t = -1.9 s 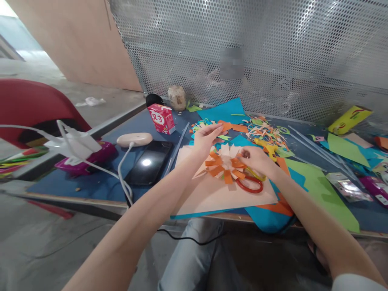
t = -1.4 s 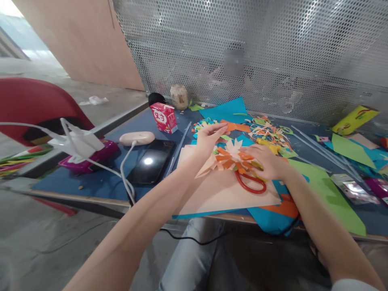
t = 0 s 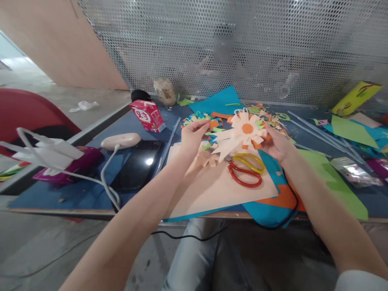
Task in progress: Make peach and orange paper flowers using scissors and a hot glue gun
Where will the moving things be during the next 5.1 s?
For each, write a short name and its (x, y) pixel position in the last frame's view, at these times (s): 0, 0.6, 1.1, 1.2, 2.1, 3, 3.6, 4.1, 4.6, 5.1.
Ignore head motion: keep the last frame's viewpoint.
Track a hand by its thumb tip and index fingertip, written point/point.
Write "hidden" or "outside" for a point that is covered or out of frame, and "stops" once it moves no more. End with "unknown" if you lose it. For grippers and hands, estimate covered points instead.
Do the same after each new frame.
peach and orange paper flower: (245, 132) (241, 144) (247, 134) (247, 133) (244, 135) (246, 134) (246, 133) (251, 141) stops
thin peach paper strip: hidden hidden hidden (214, 123) (219, 129) (221, 130) (221, 129) (216, 136) stops
left hand: (209, 124)/(210, 122) (209, 126)/(210, 124) (213, 125)/(214, 123) (219, 127)/(219, 124) (226, 133)/(224, 127) (226, 133)/(224, 126) (227, 133)/(224, 127) (233, 144)/(225, 129) (236, 149)/(227, 142) (235, 148)/(232, 145)
right hand: (263, 121)/(262, 131) (251, 133)/(254, 138) (255, 135)/(261, 127) (254, 134)/(261, 126) (252, 134)/(258, 121) (253, 132)/(260, 119) (253, 132)/(263, 119) (264, 136)/(268, 126) (262, 140)/(265, 131) (261, 140)/(264, 129)

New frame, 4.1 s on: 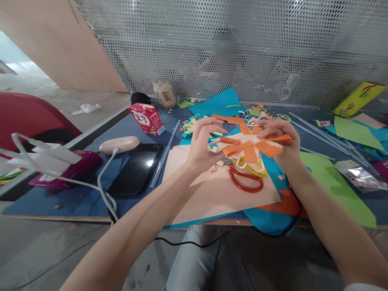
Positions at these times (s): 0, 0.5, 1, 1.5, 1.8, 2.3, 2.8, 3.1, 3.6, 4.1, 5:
peach and orange paper flower: (251, 145) (250, 146) (250, 145) (249, 145) (249, 145) (249, 147) (251, 133) (248, 133) (246, 134) (247, 133) (249, 133)
thin peach paper strip: (216, 140) (216, 137) (217, 140) (217, 139) (217, 140) (216, 136) (215, 133) (215, 131) (211, 126) (208, 127) (214, 129)
left hand: (233, 147)/(225, 133) (236, 153)/(227, 146) (235, 152)/(232, 148) (235, 152)/(235, 146) (235, 153)/(234, 147) (235, 154)/(235, 148) (232, 142)/(223, 123) (227, 134)/(215, 122) (225, 132)/(215, 123) (221, 129)/(213, 125) (224, 131)/(220, 133)
right hand: (265, 139)/(269, 129) (263, 144)/(266, 134) (262, 144)/(265, 132) (262, 144)/(265, 132) (262, 143)/(264, 133) (261, 144)/(261, 133) (257, 139)/(263, 128) (256, 135)/(263, 125) (254, 136)/(260, 127) (255, 134)/(261, 125) (257, 133)/(262, 125)

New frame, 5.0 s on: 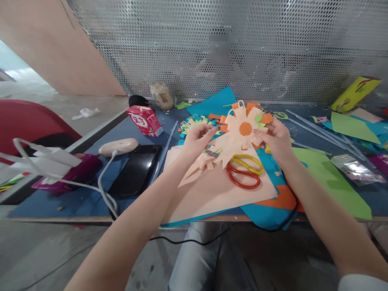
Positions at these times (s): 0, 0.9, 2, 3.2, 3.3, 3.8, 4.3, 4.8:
peach and orange paper flower: (244, 131) (244, 134) (239, 154) stops
left hand: (220, 129)/(215, 132) (210, 128)/(210, 128) (226, 140)/(234, 132) (229, 161)/(234, 157) (228, 161)/(229, 162) (225, 158)/(226, 160) (218, 143)/(220, 144) (221, 143)/(223, 140)
right hand: (252, 130)/(257, 123) (252, 133)/(253, 128) (240, 142)/(236, 143) (246, 141)/(243, 144) (247, 141)/(243, 143) (247, 138)/(243, 139) (252, 135)/(252, 137) (329, 253)/(303, 232)

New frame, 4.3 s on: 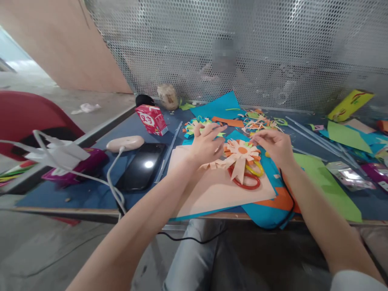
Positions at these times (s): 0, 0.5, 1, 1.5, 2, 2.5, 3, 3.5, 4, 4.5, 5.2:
peach and orange paper flower: (241, 154) (241, 154) (241, 154) (244, 152) (241, 136) (245, 139) (243, 142) (243, 142) (244, 141) (245, 142) (242, 143)
left hand: (222, 145)/(224, 146) (225, 145)/(226, 142) (226, 147)/(228, 141) (228, 148)/(229, 140) (220, 132)/(214, 124) (236, 143)/(227, 128) (235, 143)/(227, 130) (235, 142)/(226, 128) (210, 126)/(211, 126) (213, 126)/(208, 122) (222, 135)/(218, 127)
right hand: (255, 139)/(255, 141) (324, 253)/(299, 232) (262, 156)/(263, 155) (256, 151)/(259, 140) (252, 133)/(260, 120) (253, 136)/(265, 122) (249, 138)/(262, 122) (249, 140)/(260, 127) (250, 139)/(263, 127) (252, 137)/(261, 131) (251, 139)/(257, 134)

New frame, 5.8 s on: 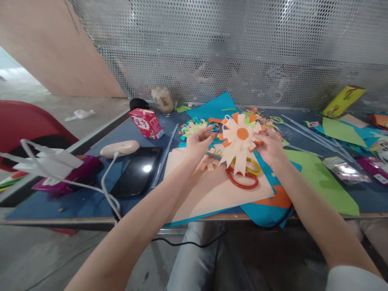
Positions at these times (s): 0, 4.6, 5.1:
peach and orange paper flower: (242, 138) (256, 142) (235, 134)
left hand: (218, 135)/(215, 128) (236, 153)/(232, 139) (223, 132)/(217, 125)
right hand: (252, 134)/(258, 130) (263, 135)/(262, 131) (247, 136)/(249, 134)

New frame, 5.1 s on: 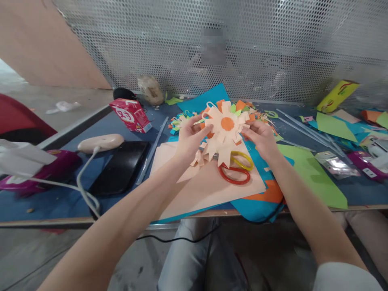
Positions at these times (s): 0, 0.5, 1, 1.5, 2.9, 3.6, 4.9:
peach and orange paper flower: (227, 128) (227, 132) (222, 130) (225, 131) (233, 131) (229, 134) (244, 125)
left hand: (213, 125)/(207, 118) (219, 132)/(210, 122) (210, 125)/(202, 123) (213, 127)/(204, 124) (223, 133)/(217, 131) (223, 135)/(216, 131) (227, 138)/(219, 130)
right hand: (239, 129)/(241, 128) (240, 129)/(243, 128) (234, 134)/(236, 130) (234, 136)/(239, 132) (241, 130)/(245, 126) (236, 133)/(242, 132) (254, 122)/(258, 124)

